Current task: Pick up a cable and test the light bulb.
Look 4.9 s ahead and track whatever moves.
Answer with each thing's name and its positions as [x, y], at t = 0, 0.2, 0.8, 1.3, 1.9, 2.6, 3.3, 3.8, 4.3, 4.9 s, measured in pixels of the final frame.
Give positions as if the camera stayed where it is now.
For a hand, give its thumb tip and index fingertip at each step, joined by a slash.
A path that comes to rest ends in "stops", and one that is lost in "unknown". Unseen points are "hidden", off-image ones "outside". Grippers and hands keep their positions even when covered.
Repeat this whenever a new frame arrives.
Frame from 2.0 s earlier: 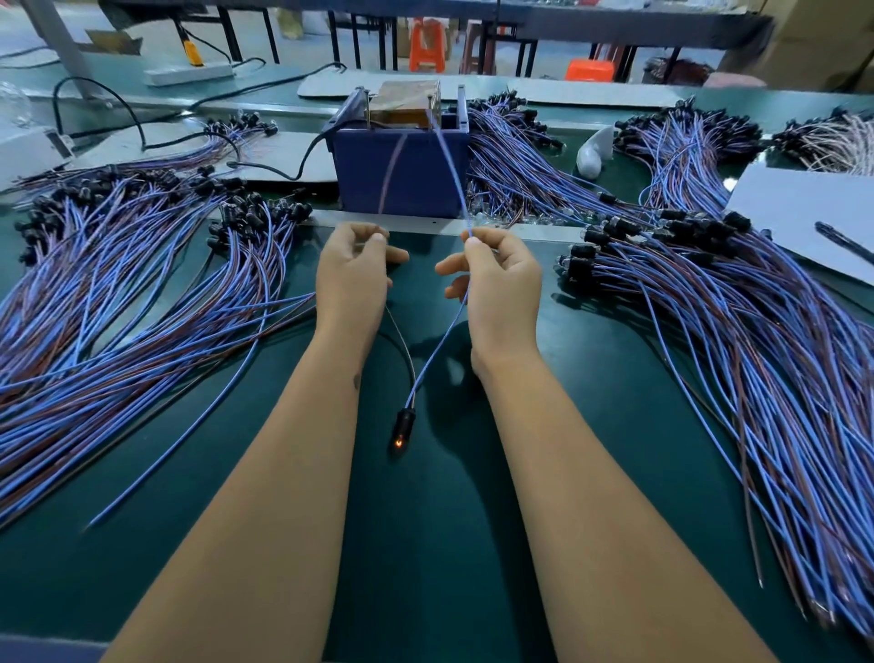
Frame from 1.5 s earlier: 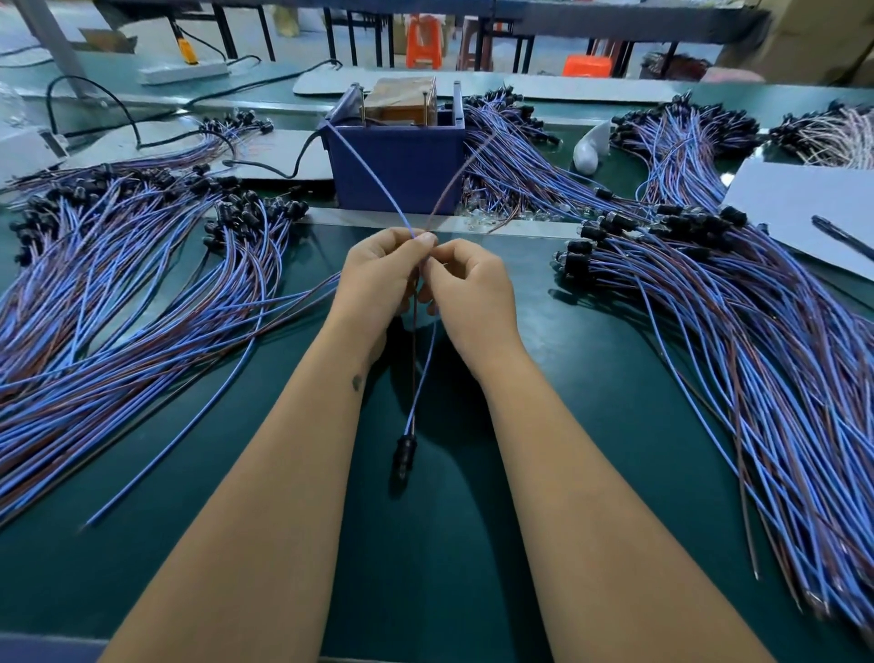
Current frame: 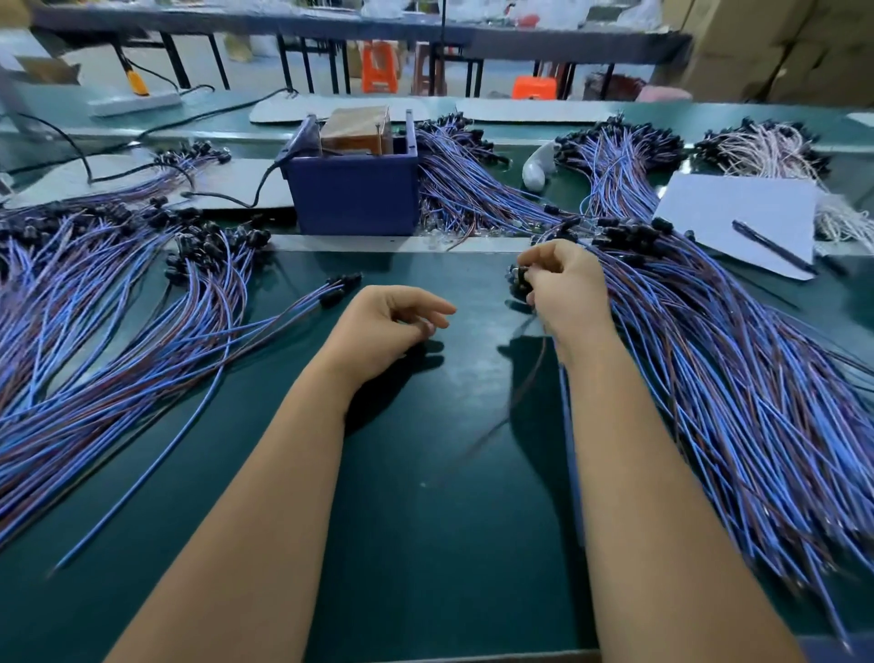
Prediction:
blue and brown bulb cable: [560, 358] [610, 348] hidden hidden hidden hidden hidden hidden hidden hidden
blue and brown bulb cable: hidden hidden [245, 345] [252, 339] [444, 294] [418, 297] [401, 300] [367, 311] [354, 312] [341, 310]
left hand: [423, 329]/[452, 313] [418, 325]/[444, 309] [334, 317]/[319, 281] [337, 275]/[351, 258] [453, 373]/[485, 353] [389, 280]/[406, 281] [383, 275]/[394, 282] [347, 272]/[364, 273] [337, 275]/[355, 275] [319, 285]/[336, 272]
right hand: [538, 275]/[518, 265] [588, 284]/[552, 277] [390, 298]/[374, 301] [391, 310]/[370, 315] [438, 269]/[427, 261] [408, 285]/[402, 275] [404, 293]/[396, 293] [421, 283]/[413, 282] [437, 289]/[431, 270] [444, 265]/[432, 258]

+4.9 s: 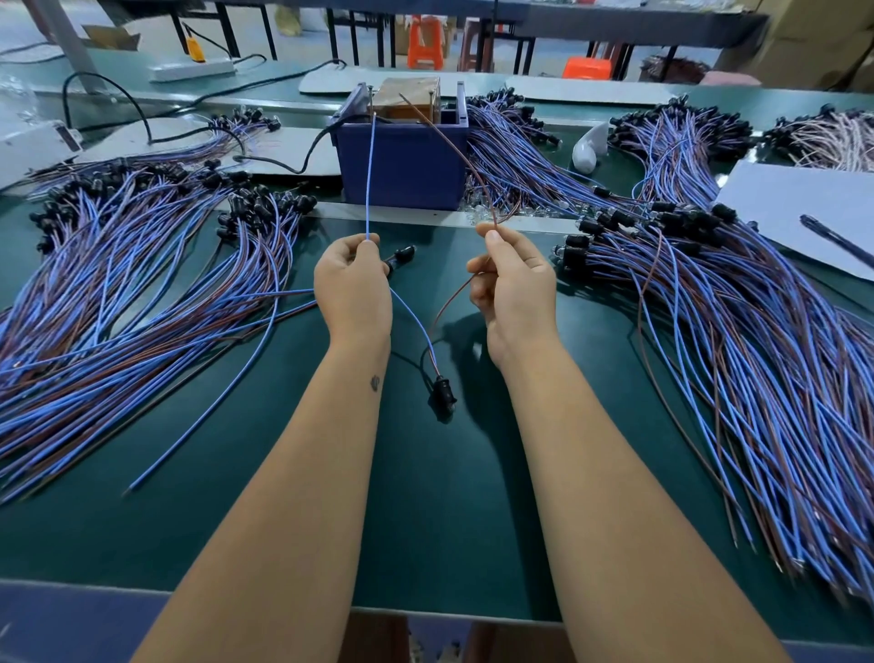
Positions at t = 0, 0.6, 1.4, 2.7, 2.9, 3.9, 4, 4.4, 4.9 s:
blue and brown bulb cable: [382, 278] [382, 277] [382, 276] [425, 278] [413, 266] [550, 324] [586, 336] [692, 310] hidden
left hand: [363, 251]/[379, 239] [361, 250]/[376, 240] [361, 251]/[376, 240] [425, 243]/[437, 251] [387, 232]/[393, 243] [522, 345]/[540, 337] [557, 359]/[577, 347] [477, 289]/[497, 268] [383, 284]/[370, 253]
right hand: [488, 239]/[477, 230] [494, 241]/[481, 228] [490, 238]/[477, 227] [428, 260]/[417, 270] [402, 272]/[411, 288] [566, 270]/[532, 241] [602, 266]/[563, 236] [695, 238]/[655, 219] [455, 262]/[433, 259]

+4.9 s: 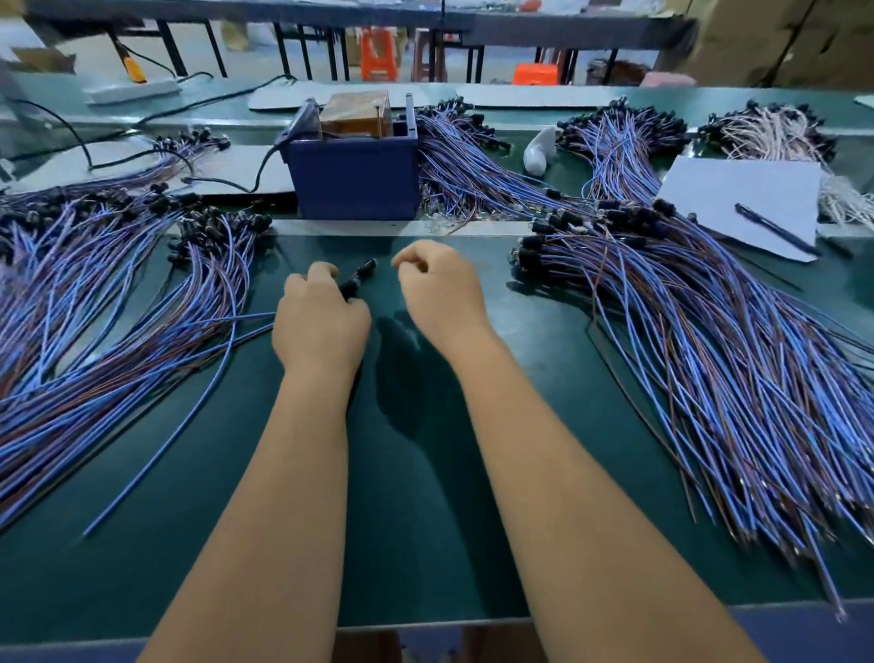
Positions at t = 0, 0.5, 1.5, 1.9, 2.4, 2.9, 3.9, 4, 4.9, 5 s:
blue and brown bulb cable: [246, 338] [247, 320] [449, 288] [394, 288] [394, 289] [360, 293] [343, 293] [341, 293] [333, 291] [332, 291]
left hand: [342, 298]/[327, 268] [348, 254]/[353, 234] [383, 259]/[402, 265] [378, 272]/[369, 231] [388, 260]/[390, 267] [355, 251]/[368, 260] [335, 250]/[354, 258] [331, 247]/[351, 257] [320, 245]/[338, 252] [319, 245]/[337, 251]
right hand: [412, 271]/[391, 270] [418, 276]/[397, 276] [431, 252]/[426, 240] [392, 286]/[387, 286] [389, 279]/[382, 287] [414, 269]/[407, 275] [415, 264]/[405, 266] stops

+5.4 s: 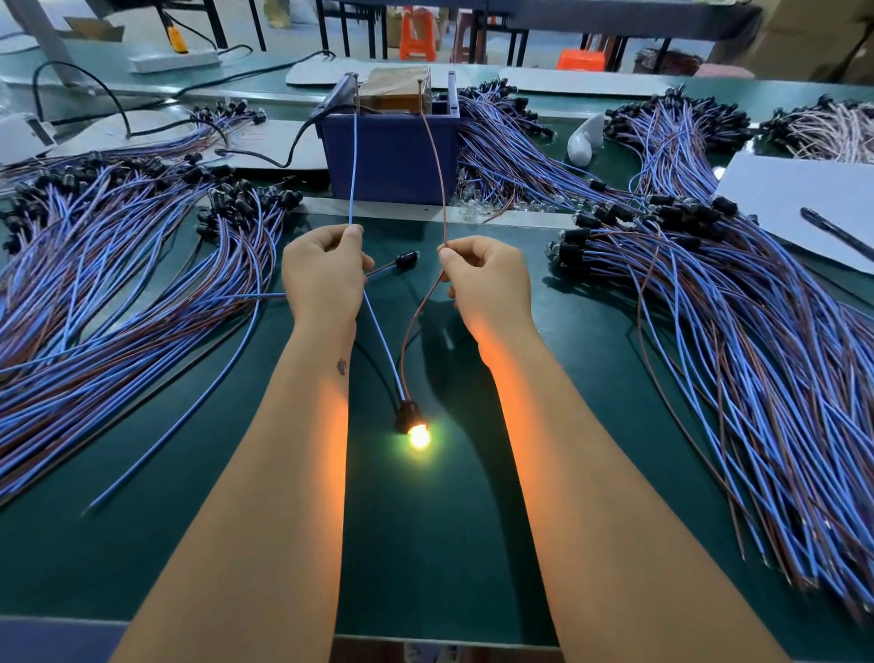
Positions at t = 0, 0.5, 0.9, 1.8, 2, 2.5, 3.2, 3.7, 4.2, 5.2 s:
blue and brown bulb cable: [361, 273] [362, 274] [363, 274] [363, 274] [416, 269] [431, 242] [482, 293] [625, 321] hidden hidden
blue and brown bulb cable: [266, 295] [266, 295] [266, 295] [266, 295] [266, 295] [266, 295] [266, 295] [266, 295] [275, 295] [443, 224]
left hand: [350, 225]/[369, 233] [351, 225]/[370, 234] [355, 226]/[370, 230] [357, 225]/[375, 231] [415, 235]/[431, 233] [363, 199]/[371, 201] [471, 295]/[483, 290] [460, 306]/[502, 295] [409, 263]/[426, 228] [377, 253]/[402, 256]
right hand: [447, 249]/[437, 250] [445, 250]/[437, 252] [444, 250]/[434, 252] [445, 249]/[434, 250] [420, 256]/[412, 258] [434, 240]/[440, 264] [518, 251]/[502, 220] [615, 243]/[577, 221] [569, 234]/[567, 200] [504, 241]/[493, 250]

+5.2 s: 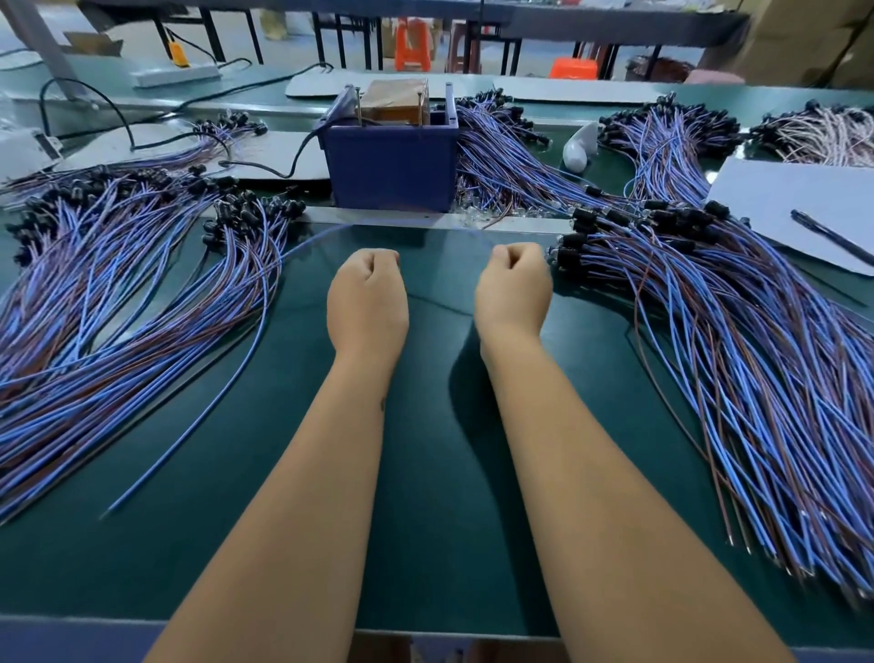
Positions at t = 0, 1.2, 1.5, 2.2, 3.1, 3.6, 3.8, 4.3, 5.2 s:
blue and brown bulb cable: [444, 231] [434, 284] [449, 286] [395, 278] [396, 273] [389, 273] [385, 272] [373, 269] [376, 266]
left hand: [381, 260]/[405, 263] [432, 282]/[447, 272] [429, 272]/[439, 270] [378, 242]/[399, 242] [396, 244]/[408, 241] [387, 239]/[400, 238] [383, 240]/[396, 239] [371, 237]/[380, 237] [375, 236]/[387, 235]
right hand: [503, 247]/[493, 256] [446, 247]/[434, 262] [448, 255]/[441, 259] [442, 256]/[431, 260] [444, 252]/[432, 254] stops

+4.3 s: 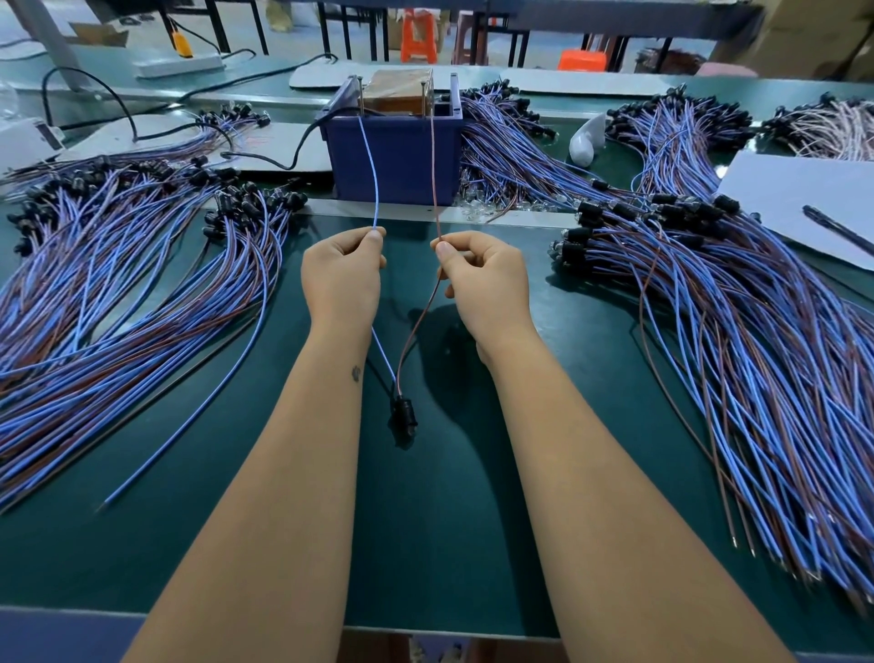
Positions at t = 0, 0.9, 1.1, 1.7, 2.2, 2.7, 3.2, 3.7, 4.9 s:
blue and brown bulb cable: [374, 262] [378, 259] [377, 259] [376, 259] [424, 271] [430, 231] [475, 297] [528, 312] hidden
left hand: [372, 230]/[382, 229] [376, 229]/[388, 228] [375, 228]/[387, 225] [375, 228]/[387, 227] [428, 243]/[444, 246] [354, 210]/[369, 225] [477, 286]/[482, 301] [490, 327]/[493, 304] [365, 249]/[379, 237]
right hand: [441, 244]/[431, 246] [439, 245]/[428, 247] [439, 244]/[429, 246] [439, 244]/[429, 244] [423, 254]/[412, 260] [443, 234]/[439, 245] [508, 238]/[496, 216] [548, 235]/[518, 222] [411, 288]/[406, 267]

